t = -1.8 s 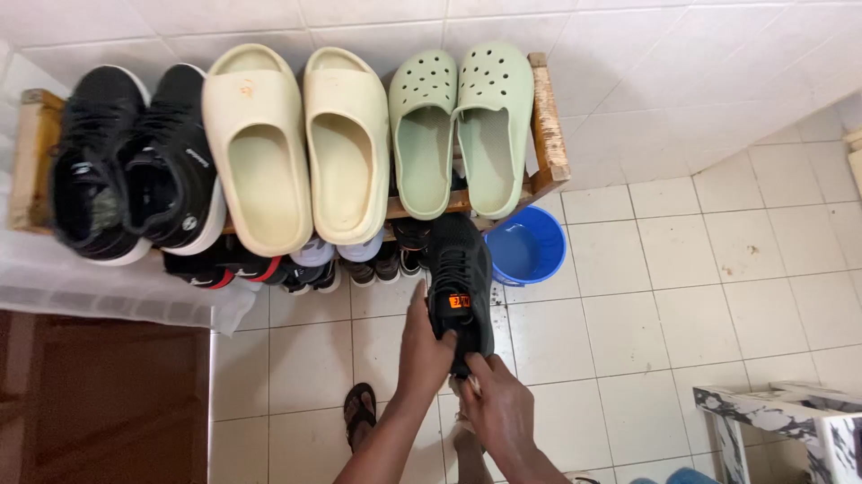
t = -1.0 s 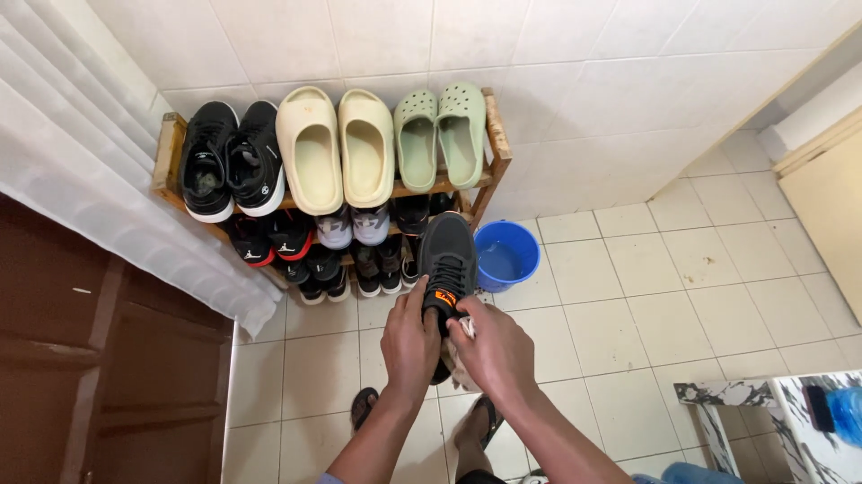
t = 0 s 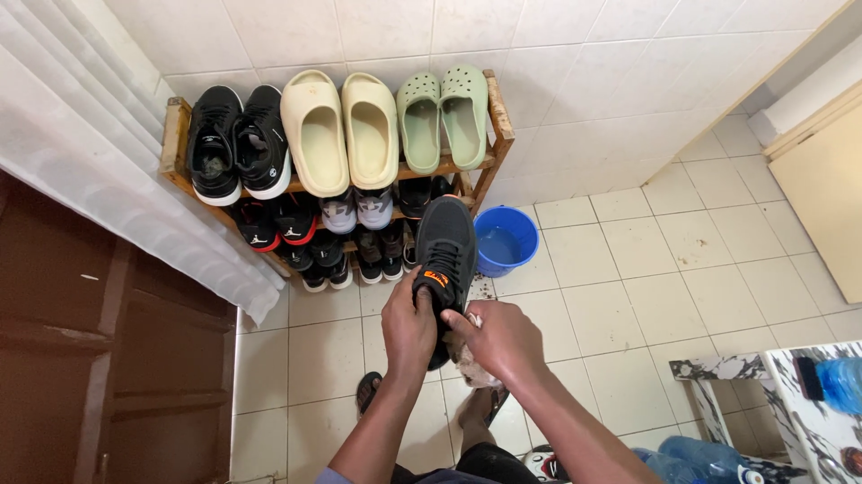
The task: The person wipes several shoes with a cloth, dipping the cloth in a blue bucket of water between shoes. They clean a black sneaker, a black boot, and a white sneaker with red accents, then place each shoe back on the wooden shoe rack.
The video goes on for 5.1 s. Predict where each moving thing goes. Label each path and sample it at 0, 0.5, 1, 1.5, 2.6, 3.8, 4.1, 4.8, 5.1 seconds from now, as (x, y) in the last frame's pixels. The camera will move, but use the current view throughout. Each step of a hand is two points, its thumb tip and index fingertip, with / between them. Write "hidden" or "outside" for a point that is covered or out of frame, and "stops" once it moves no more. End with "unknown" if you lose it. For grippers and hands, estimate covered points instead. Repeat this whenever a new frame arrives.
black sneaker with orange tongue label: (443, 269) (441, 270) (443, 276) (452, 287) (438, 283) (436, 270) (456, 284) (434, 296) (452, 301)
beige checked cloth: (469, 352) (458, 319) (461, 324) (498, 354) (479, 326) (518, 310) (500, 292) (488, 250) (505, 188)
left hand: (423, 291)/(421, 267) (426, 292)/(422, 275) (422, 291)/(423, 280) (423, 299)/(430, 282) (437, 304)/(435, 284) (405, 316)/(409, 304) (403, 309)/(408, 298) (422, 309)/(431, 298) (422, 316)/(433, 307)
right hand: (452, 317)/(471, 339) (445, 305)/(455, 294) (445, 315)/(452, 317) (468, 341)/(485, 316) (461, 311)/(478, 285) (521, 297)/(525, 275) (484, 284)/(495, 270) (469, 253)/(473, 238) (490, 186)/(499, 173)

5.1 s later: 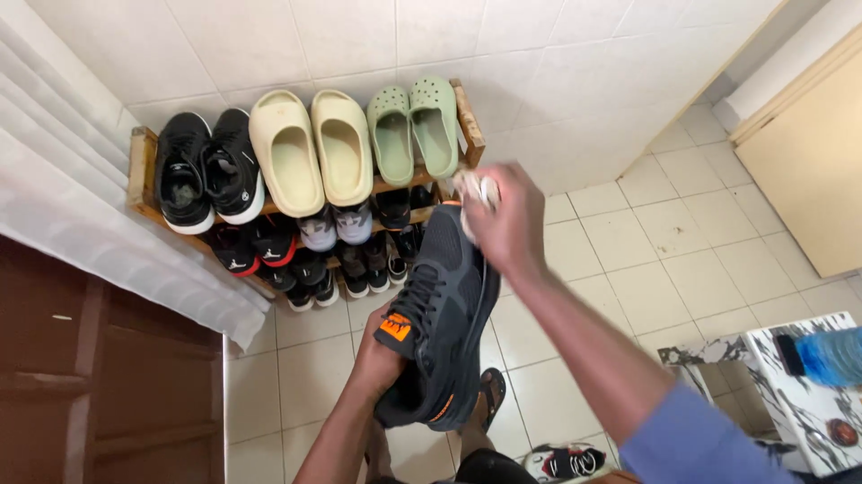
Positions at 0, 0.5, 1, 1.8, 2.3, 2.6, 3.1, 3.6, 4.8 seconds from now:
black sneaker with orange tongue label: (438, 312) (432, 316) (432, 290) (409, 262) (397, 268) (400, 269) (386, 260) (383, 256) (433, 286)
beige checked cloth: (475, 196) (449, 231) (454, 215) (428, 279) (440, 293) (450, 275) (438, 286) (435, 327) (456, 163)
left hand: (410, 331)/(420, 320) (407, 310)/(411, 299) (413, 293)/(420, 277) (386, 277)/(390, 275) (382, 280)/(386, 275) (353, 280)/(370, 269) (358, 275)/(370, 264) (366, 268)/(370, 258) (407, 298)/(415, 284)
right hand: (461, 196)/(468, 183) (444, 231)/(447, 221) (454, 216)/(454, 199) (413, 291)/(413, 276) (426, 301)/(436, 283) (438, 257)/(443, 249) (436, 298)/(432, 274) (428, 332)/(423, 316) (444, 161)/(456, 147)

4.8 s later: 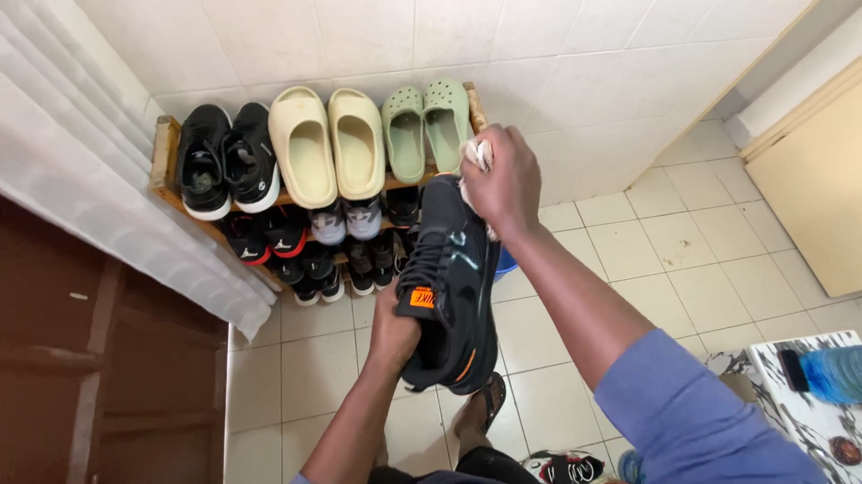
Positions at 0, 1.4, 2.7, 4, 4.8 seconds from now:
black sneaker with orange tongue label: (448, 282) (458, 290) (476, 312) (472, 278) (507, 251)
beige checked cloth: (477, 164) (512, 226) (534, 235) (491, 289) (524, 285)
left hand: (423, 292)/(432, 280) (448, 321)/(451, 273) (461, 319)/(472, 277) (488, 324)/(490, 253) (430, 277)/(450, 283)
right hand: (465, 162)/(478, 149) (507, 230)/(506, 211) (541, 217)/(554, 208) (467, 304)/(497, 261) (496, 293)/(534, 272)

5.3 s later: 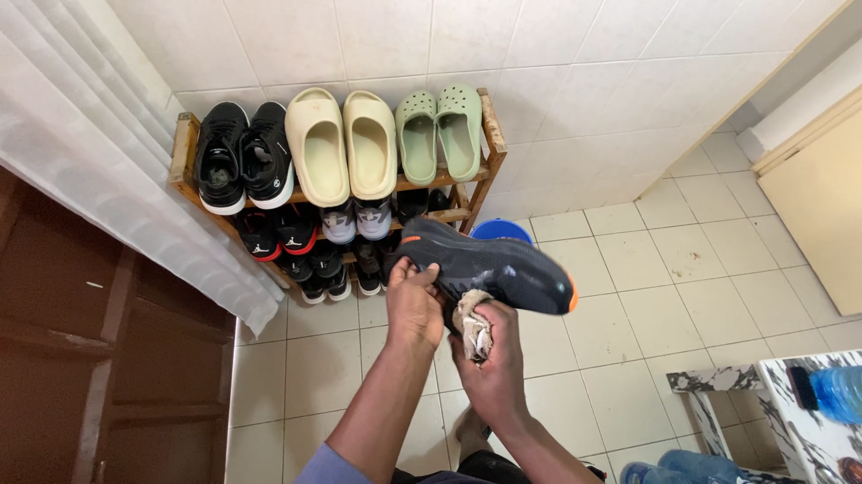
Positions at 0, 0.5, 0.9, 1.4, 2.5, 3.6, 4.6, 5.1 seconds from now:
black sneaker with orange tongue label: (482, 269) (435, 253) (434, 257) (433, 269) (449, 330) (462, 335) (436, 274) (445, 294)
beige checked cloth: (473, 323) (499, 294) (466, 322) (474, 331) (474, 271) (456, 264) (478, 321) (467, 250)
left hand: (429, 268)/(415, 251) (414, 263)/(410, 231) (421, 256)/(421, 228) (413, 250)/(410, 224) (443, 285)/(448, 256) (436, 293)/(459, 266) (431, 288)/(436, 258) (455, 285)/(451, 269)
right hand: (453, 346)/(474, 306) (488, 310)/(502, 258) (468, 311)/(463, 277) (461, 324)/(455, 292) (472, 253)/(471, 230) (455, 287)/(457, 240) (479, 333)/(466, 292) (462, 253)/(466, 230)

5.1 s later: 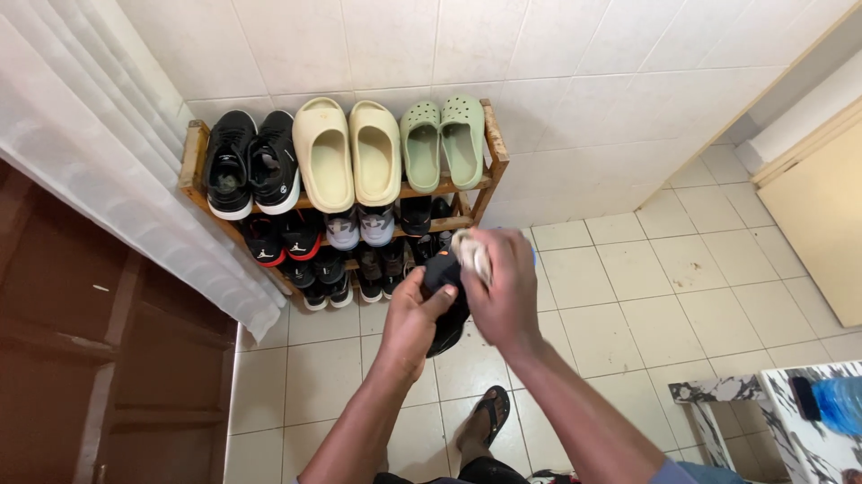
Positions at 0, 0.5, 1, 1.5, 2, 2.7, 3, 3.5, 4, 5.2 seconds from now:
black sneaker with orange tongue label: (446, 298) (435, 365) (432, 375) (454, 303) (471, 270) (472, 223) (470, 212) (464, 206) stops
beige checked cloth: (470, 255) (442, 287) (451, 292) (493, 328) (484, 346) (480, 266) (473, 242) (467, 236) (469, 237) (496, 202)
left hand: (456, 290)/(453, 274) (448, 318)/(461, 308) (448, 328)/(463, 316) (445, 335)/(462, 325) (466, 325)/(475, 318) (436, 243)/(436, 219) (425, 243)/(428, 218) (432, 230)/(431, 230) (434, 222)/(436, 231) (415, 214)/(415, 196)
right hand: (465, 259)/(469, 235) (433, 295)/(433, 276) (458, 298)/(452, 298) (491, 284)/(489, 291) (489, 337)/(481, 316) (479, 264)/(483, 252) (473, 239)/(476, 229) (468, 232)/(470, 221) (469, 229)/(474, 227) (488, 182)/(503, 163)

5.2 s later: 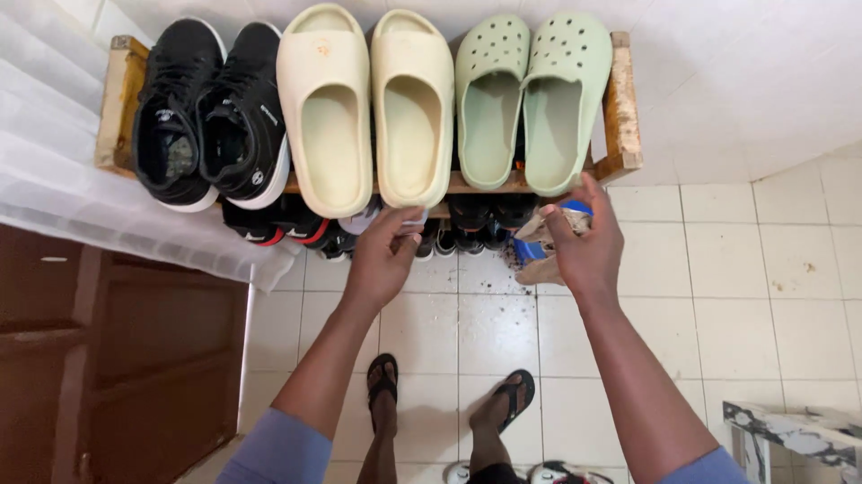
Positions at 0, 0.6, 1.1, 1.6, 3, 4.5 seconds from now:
beige checked cloth: (545, 245) (406, 385) (343, 418) outside (201, 455) (296, 382)
left hand: (416, 239)/(422, 209) (402, 403)/(392, 370) (262, 404)/(269, 394) outside/(249, 478) (94, 387)/(115, 378) (218, 368)/(229, 320)
right hand: (543, 212)/(578, 179) (416, 411)/(418, 340) (413, 427)/(406, 412) (363, 480)/(368, 470) (373, 415)/(370, 396) (413, 421)/(408, 388)

